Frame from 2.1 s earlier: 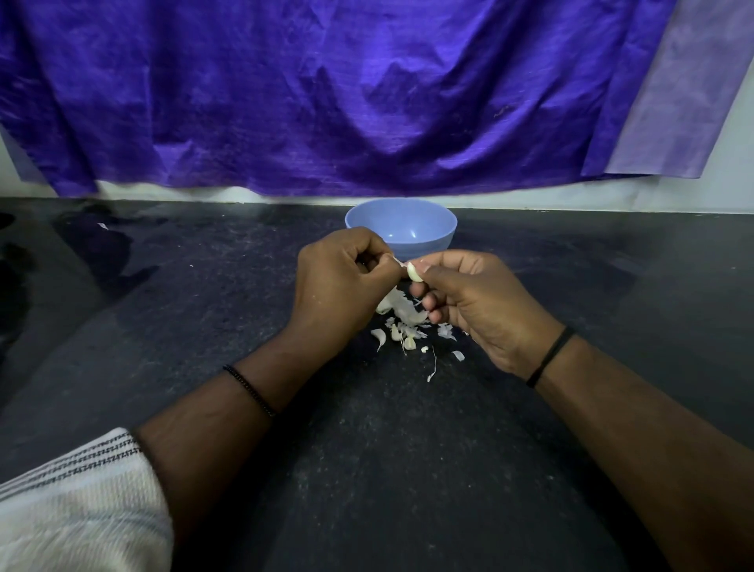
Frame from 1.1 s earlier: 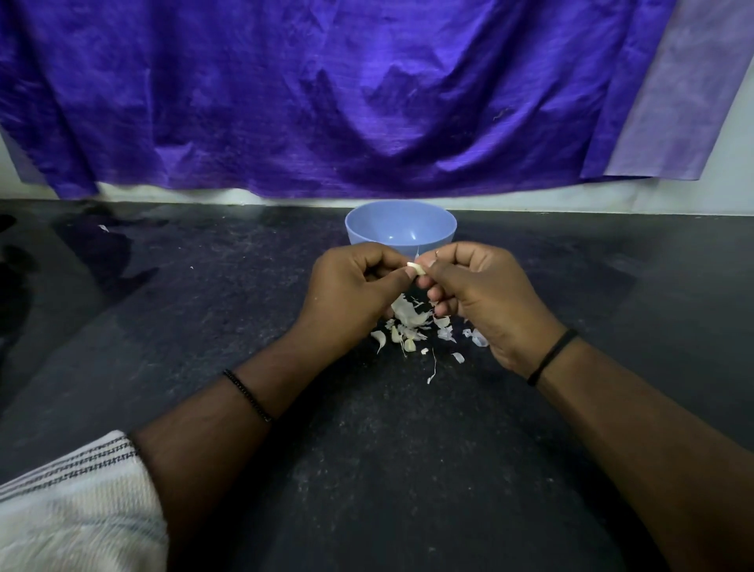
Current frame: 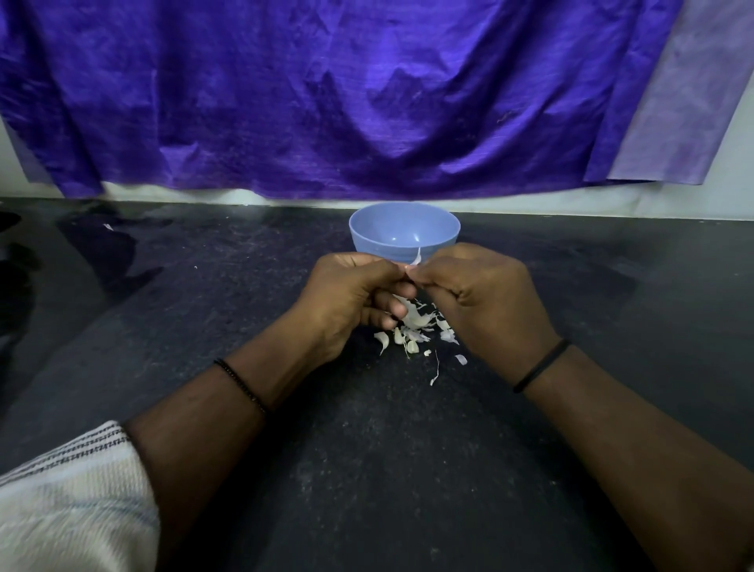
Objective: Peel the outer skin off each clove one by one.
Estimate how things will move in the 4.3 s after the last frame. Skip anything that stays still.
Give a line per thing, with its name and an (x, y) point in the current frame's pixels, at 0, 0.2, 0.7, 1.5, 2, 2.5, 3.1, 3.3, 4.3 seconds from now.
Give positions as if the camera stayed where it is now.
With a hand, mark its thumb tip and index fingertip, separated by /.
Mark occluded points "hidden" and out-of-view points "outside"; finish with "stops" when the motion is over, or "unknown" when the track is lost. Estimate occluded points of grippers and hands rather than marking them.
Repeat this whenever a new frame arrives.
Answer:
slender garlic clove: (410, 270) (406, 271) (417, 270) (417, 271) (411, 276) (411, 266) (418, 264) (428, 256) (416, 269)
left hand: (404, 274)/(411, 279) (395, 275)/(404, 278) (404, 270)/(399, 275) (407, 273)/(410, 278) (399, 282)/(404, 280) (402, 272)/(404, 276) (399, 273)/(403, 276) (394, 271)/(397, 284) (409, 270)/(415, 272)
right hand: (425, 271)/(412, 269) (422, 278)/(409, 263) (417, 279)/(423, 279) (417, 281)/(424, 277) (416, 283)/(420, 284) (416, 274)/(416, 273) (422, 266)/(415, 275) (429, 259)/(417, 268) (418, 274)/(420, 271)

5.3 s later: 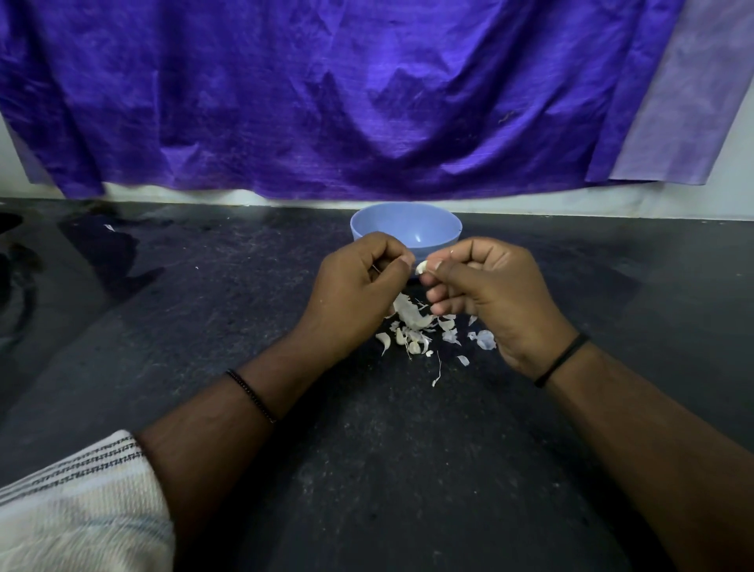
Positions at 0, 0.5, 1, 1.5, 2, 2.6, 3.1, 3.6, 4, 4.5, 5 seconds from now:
slender garlic clove: (422, 268) (421, 270) (419, 270) (424, 265) (423, 272) (414, 270) (421, 273) (426, 207) hidden hidden hidden
left hand: (402, 260)/(407, 268) (414, 269)/(418, 274) (403, 263)/(406, 274) (409, 280)/(398, 289) (388, 277)/(392, 285) (401, 268)/(400, 287) (394, 259)/(394, 287) (372, 244)/(370, 272) (395, 266)/(397, 276) (373, 237)/(357, 275) (408, 284)/(404, 287)
right hand: (430, 269)/(428, 268) (427, 272)/(427, 272) (426, 273)/(426, 267) (429, 276)/(427, 257) (428, 276)/(433, 269) (444, 247)/(437, 271) (430, 275)/(430, 272) (436, 203)/(433, 201) (425, 210)/(421, 218) (448, 289)/(447, 300) (443, 334)/(446, 325)

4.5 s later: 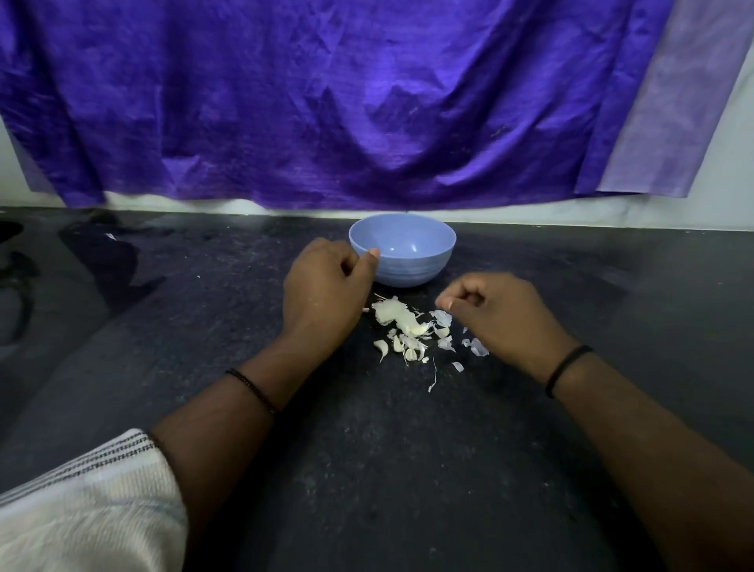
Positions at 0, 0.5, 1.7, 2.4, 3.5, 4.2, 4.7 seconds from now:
plump garlic clove: (442, 333) (442, 332) (427, 286) (421, 285) (414, 280) (420, 284) (421, 291)
left hand: (371, 248)/(356, 285) (404, 293)/(400, 296) (418, 289)/(420, 284) (411, 286)/(413, 287) (399, 282)/(404, 287) (403, 278)/(406, 285) (397, 274)/(396, 282)
right hand: (443, 297)/(442, 309) (438, 341)/(441, 332) (424, 293)/(429, 287) (420, 290)/(422, 284) (418, 282)/(415, 278) (424, 280)/(413, 274) (422, 288)/(420, 283)

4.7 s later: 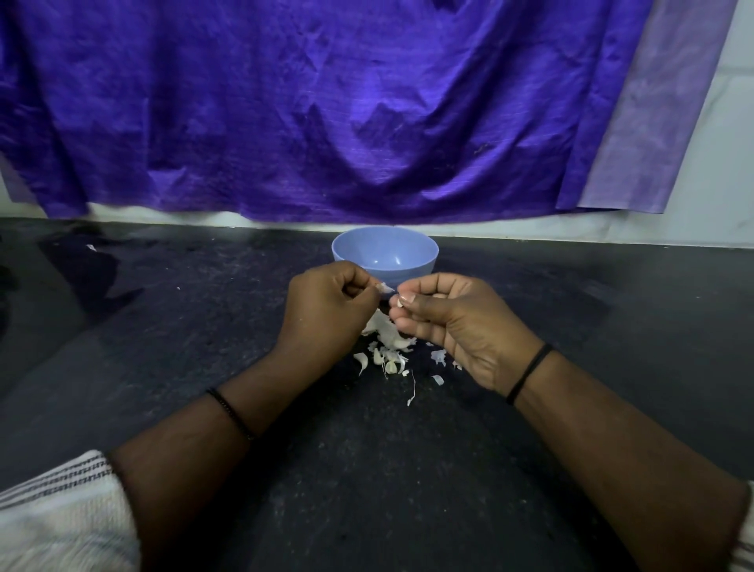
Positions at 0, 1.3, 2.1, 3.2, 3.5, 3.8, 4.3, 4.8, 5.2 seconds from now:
plump garlic clove: (401, 302) (402, 290) (402, 290) (402, 292) (401, 293) (403, 298) (400, 298) (396, 297) (410, 282)
left hand: (378, 286)/(377, 294) (394, 292)/(401, 293) (395, 292)/(392, 300) (396, 294)/(393, 302) (392, 296)/(401, 303) (396, 296)/(398, 291) (388, 298)/(387, 301) (386, 296)/(384, 303) (376, 285)/(375, 296)
right hand: (402, 300)/(400, 295) (409, 295)/(405, 290) (413, 292)/(403, 291) (408, 283)/(403, 294) (409, 297)/(407, 293) (408, 299)/(407, 296) (405, 299)/(405, 297) (401, 297)/(399, 295) (414, 281)/(408, 279)

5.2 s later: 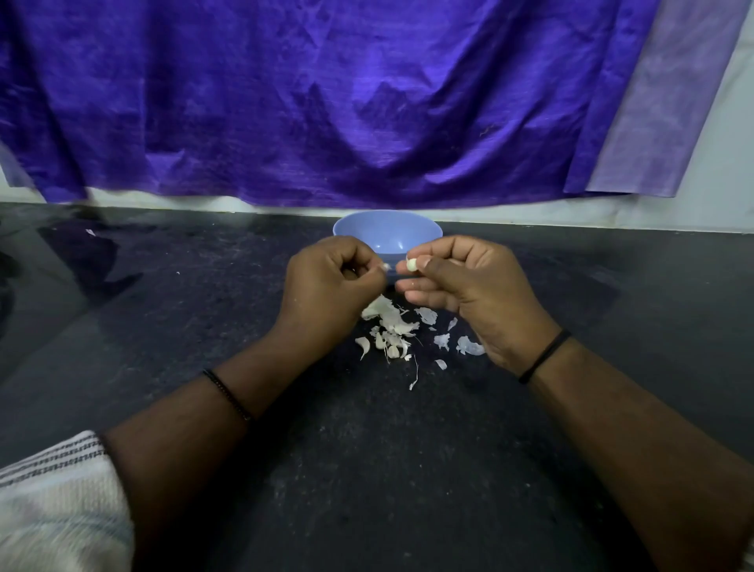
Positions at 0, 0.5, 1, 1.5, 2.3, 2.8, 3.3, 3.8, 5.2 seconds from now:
plump garlic clove: (412, 264) (409, 269) (405, 271) (402, 277) (396, 296) (397, 282) (403, 277) (400, 282) (407, 276)
left hand: (377, 268)/(376, 278) (375, 274)/(385, 279) (394, 271)/(399, 275) (395, 279)/(391, 286) (389, 295)/(386, 310) (380, 286)/(384, 296) (377, 281)/(378, 294) (390, 282)/(390, 285) (397, 277)/(397, 274)
right hand: (417, 263)/(411, 261) (413, 273)/(411, 269) (409, 276)/(406, 270) (410, 281)/(404, 284) (403, 296)/(398, 307) (402, 282)/(397, 292) (412, 278)/(404, 286) (408, 282)/(403, 291) (410, 277)/(400, 282)

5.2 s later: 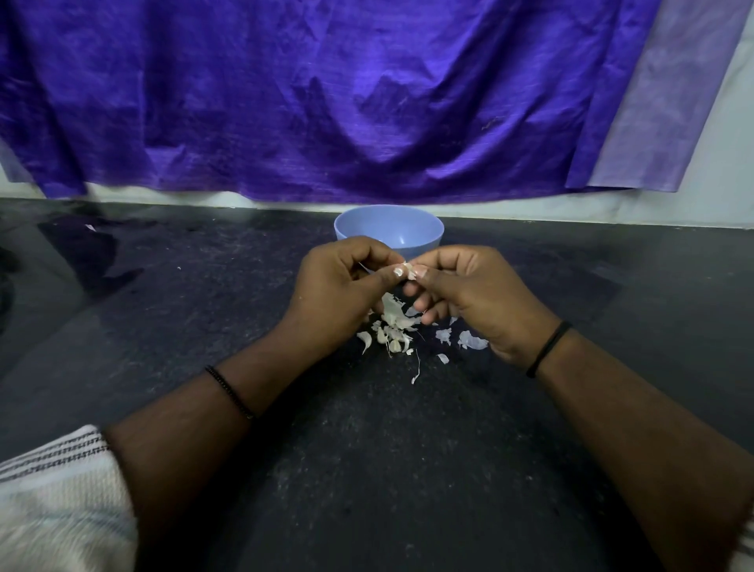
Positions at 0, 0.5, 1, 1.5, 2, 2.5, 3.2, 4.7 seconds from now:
plump garlic clove: (409, 270) (405, 271) (405, 266) (396, 263) (417, 240) (407, 263) (404, 260) (400, 261)
left hand: (399, 271)/(399, 268) (392, 270)/(398, 268) (390, 262)/(395, 269) (386, 263)/(391, 269) (387, 260)/(385, 279) (375, 265)/(370, 294) (395, 269)/(402, 267) (391, 269)/(395, 271)
right hand: (412, 271)/(402, 277) (412, 273)/(402, 275) (409, 271)/(399, 273) (402, 270)/(402, 253) (420, 245)/(420, 235) (409, 266)/(407, 259) (411, 262)/(413, 261) (409, 267)/(403, 264)

